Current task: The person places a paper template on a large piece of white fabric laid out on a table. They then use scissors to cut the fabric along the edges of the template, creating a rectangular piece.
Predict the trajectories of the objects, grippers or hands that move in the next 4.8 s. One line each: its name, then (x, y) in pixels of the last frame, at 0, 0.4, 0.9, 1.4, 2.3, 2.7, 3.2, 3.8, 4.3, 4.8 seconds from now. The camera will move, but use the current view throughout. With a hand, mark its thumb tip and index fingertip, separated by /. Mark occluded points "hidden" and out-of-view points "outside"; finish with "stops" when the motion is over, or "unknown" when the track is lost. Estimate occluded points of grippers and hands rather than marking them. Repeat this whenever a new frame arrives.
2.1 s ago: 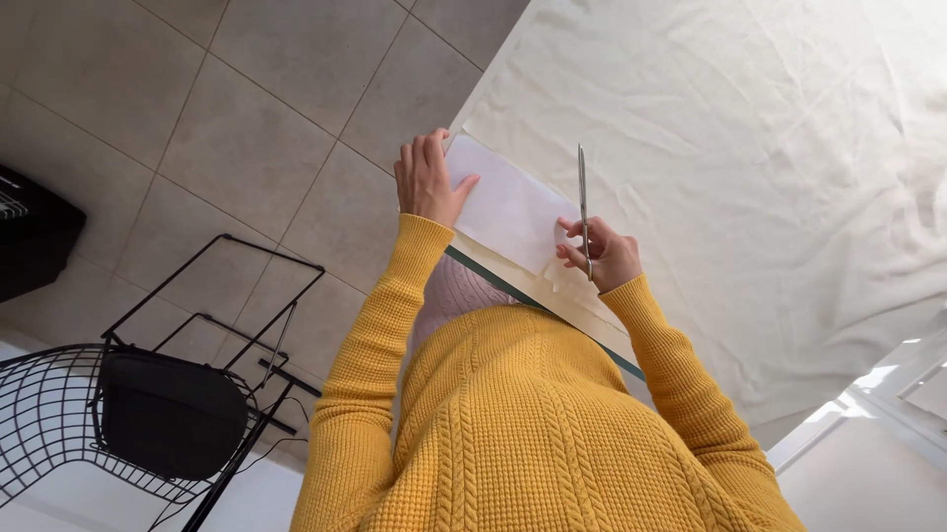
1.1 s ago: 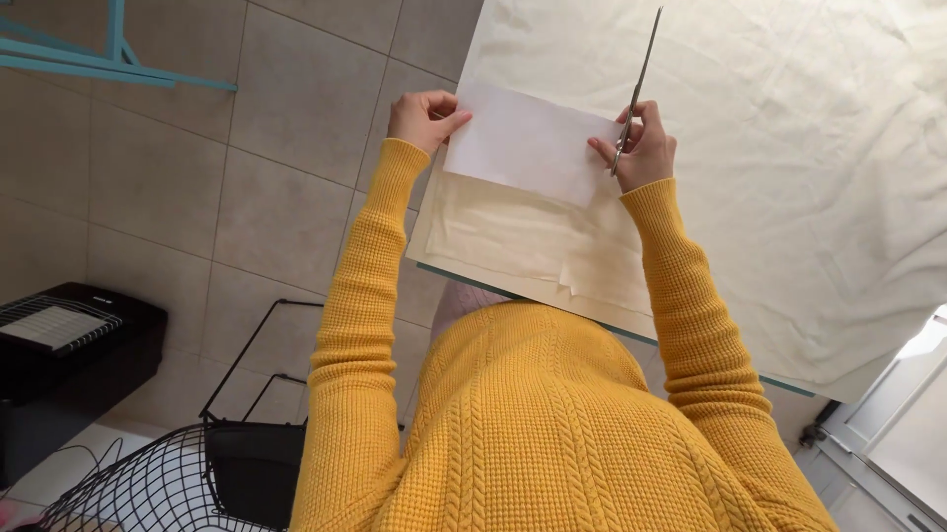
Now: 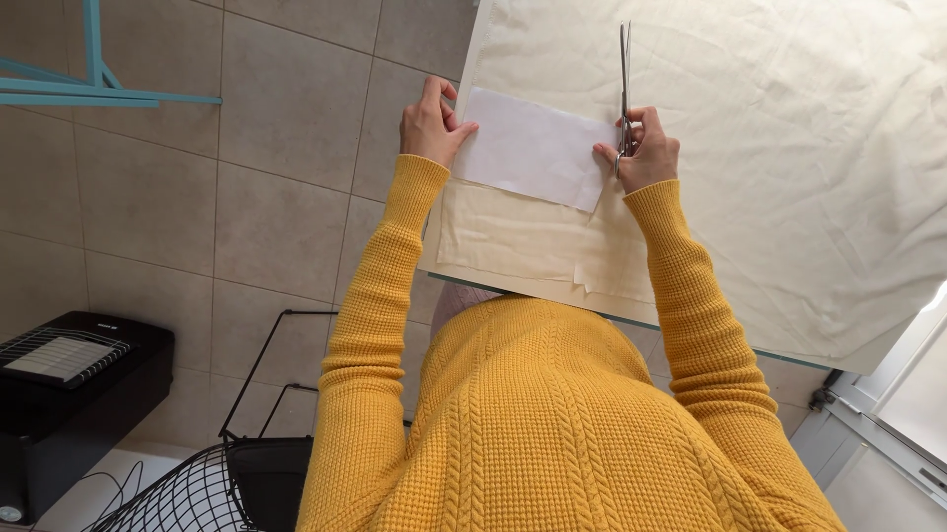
metal scissors: (624, 106) (624, 103) (623, 103) (643, 197) (589, 271) (591, 252) (586, 255) (592, 234) (599, 214) (604, 199)
left hand: (474, 125)/(450, 100) (475, 126)/(456, 105) (475, 128)/(457, 107) (545, 160)/(559, 142) (580, 192)/(602, 169) (580, 191)/(596, 167) (579, 192)/(594, 168) (577, 189)/(592, 165) stops
right hand: (593, 145)/(626, 122) (595, 142)/(628, 117) (596, 145)/(628, 118) (603, 230)/(625, 222) (569, 296)/(572, 300) (566, 272)/(568, 279) (558, 273)/(566, 286) (564, 251)/(571, 264) (570, 235)/(577, 247) (575, 218)/(581, 231)

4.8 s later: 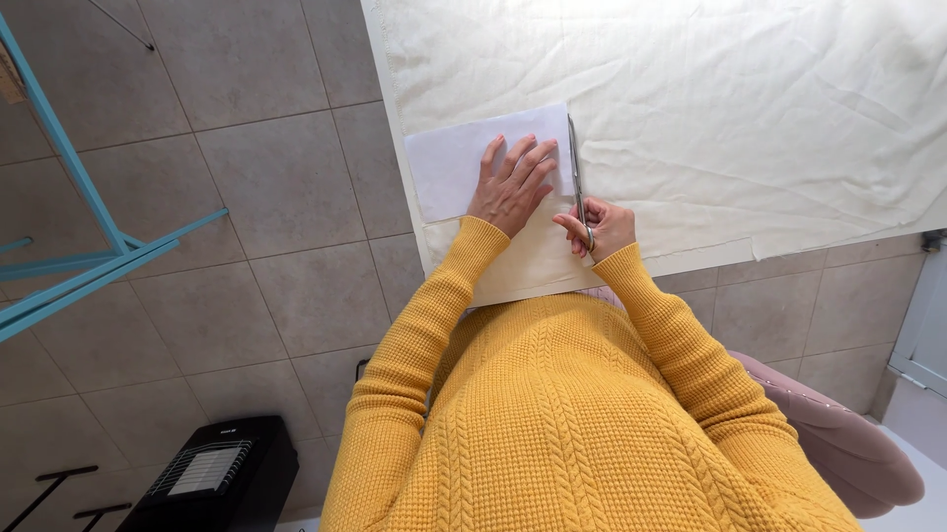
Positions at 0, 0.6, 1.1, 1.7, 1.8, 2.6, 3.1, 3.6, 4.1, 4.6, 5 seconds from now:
metal scissors: (579, 185) (577, 175) (596, 162) (637, 94) (635, 90) (634, 88) (607, 96) (582, 99) (569, 102) (579, 101) (590, 97)
right hand: (558, 216)/(570, 224) (556, 204)/(570, 214) (589, 192)/(596, 202) (666, 128)/(673, 117) (665, 123)/(669, 110) (666, 119)/(683, 96) (639, 128)/(648, 108) (615, 131)/(628, 110) (603, 134)/(615, 111) (609, 132)/(622, 110) (623, 128)/(636, 105)

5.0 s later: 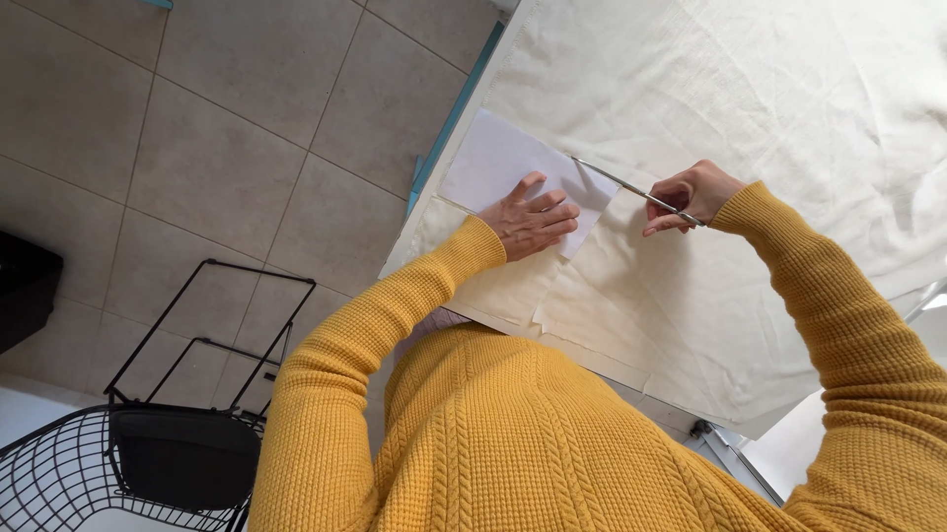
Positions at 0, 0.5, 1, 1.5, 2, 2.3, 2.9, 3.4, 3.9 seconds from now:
metal scissors: (638, 192) (613, 180) (612, 181) (591, 170) (577, 160) (566, 156) (542, 143) (576, 132) (587, 167)
left hand: (559, 239)/(567, 222) (558, 238)/(567, 223) (556, 237)/(567, 223) (556, 239)/(568, 221) (555, 237)/(568, 221) (554, 238)/(566, 222) (555, 240)/(568, 222) (560, 247)/(567, 226) (496, 164)/(466, 117)
right hand: (646, 234)/(663, 224) (622, 223)/(642, 209) (616, 223)/(636, 212) (598, 212)/(620, 203) (582, 204)/(603, 194) (575, 197)/(592, 188) (550, 184)/(568, 174) (568, 179)/(586, 175) (567, 205)/(576, 191)

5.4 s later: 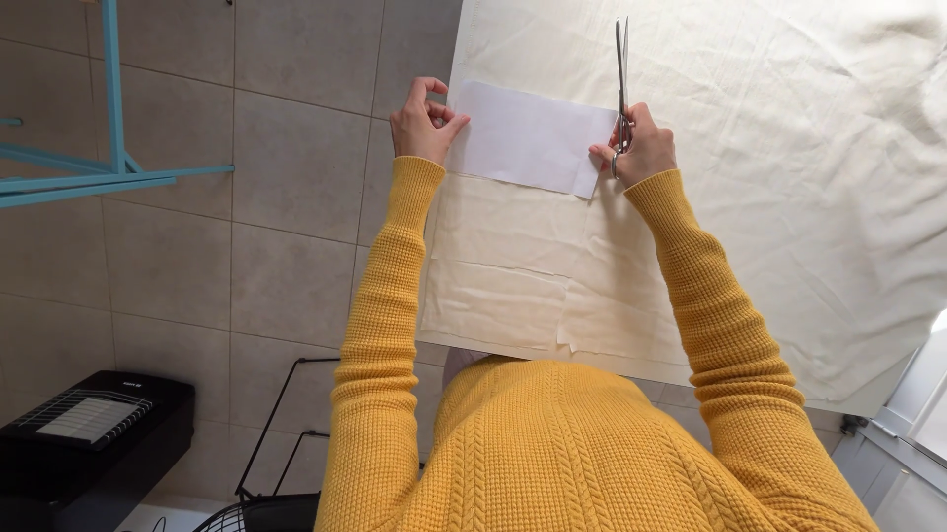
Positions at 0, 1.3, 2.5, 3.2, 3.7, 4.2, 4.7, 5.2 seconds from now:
metal scissors: (621, 100) (626, 121) (584, 256) (584, 237) (584, 234) (589, 222) (595, 204) (601, 184)
left hand: (466, 118)/(443, 94) (558, 171)/(575, 134) stops
right hand: (591, 146)/(620, 127) (587, 159)/(614, 147) (567, 277)/(563, 282) (558, 254)/(564, 266) (558, 252)/(564, 264) (560, 239)/(570, 253) (563, 219)/(574, 235) (569, 203)/(580, 220)

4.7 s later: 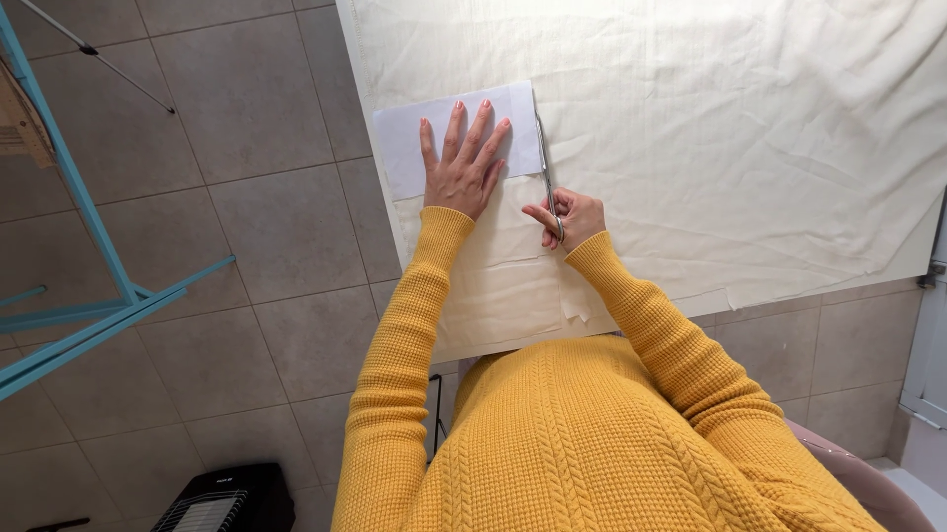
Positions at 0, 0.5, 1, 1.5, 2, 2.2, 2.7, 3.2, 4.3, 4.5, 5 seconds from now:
metal scissors: (549, 182) (547, 160) (547, 153) (584, 126) (601, 60) (594, 61) (581, 67) (566, 68) (524, 73) (543, 70) (513, 79)
right hand: (524, 208)/(541, 218) (524, 190)/(542, 201) (524, 181)/(540, 191) (587, 150)/(599, 155) (624, 96)/(634, 81) (625, 91)/(634, 74) (611, 96)/(622, 79) (594, 96)/(607, 79) (556, 104)/(569, 86) (571, 100)/(582, 83) (540, 109)/(553, 90)

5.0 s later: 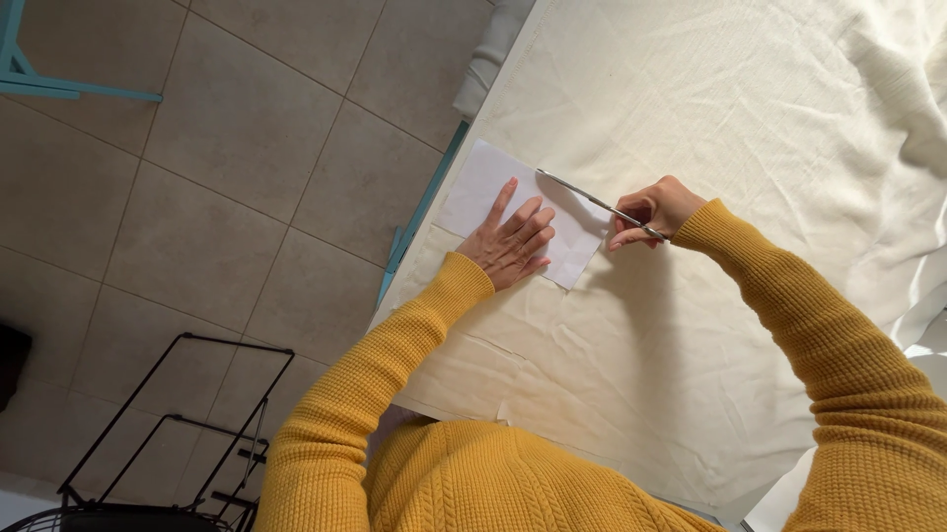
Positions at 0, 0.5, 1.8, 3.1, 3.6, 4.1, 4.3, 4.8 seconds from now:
white rectangular paper template: (522, 214) (520, 212) (520, 216) (526, 227) (536, 224) (315, 138) (286, 201) (179, 153)
metal scissors: (604, 205) (589, 195) (568, 186) (694, 243) (649, 437) (609, 423) (551, 380) (372, 240)
left hand: (552, 261)/(544, 231) (552, 261)/(543, 230) (550, 262)/(545, 228) (541, 246)/(536, 207) (504, 185)/(501, 142) (255, 199)/(248, 186) (230, 232)/(213, 221) (137, 140)/(146, 126)
right hand: (610, 247)/(626, 239) (596, 239)/(611, 229) (573, 228)/(589, 218) (646, 285)/(656, 278) (615, 448)/(608, 440) (568, 427)/(589, 418) (526, 391)/(563, 381) (330, 232)/(376, 241)

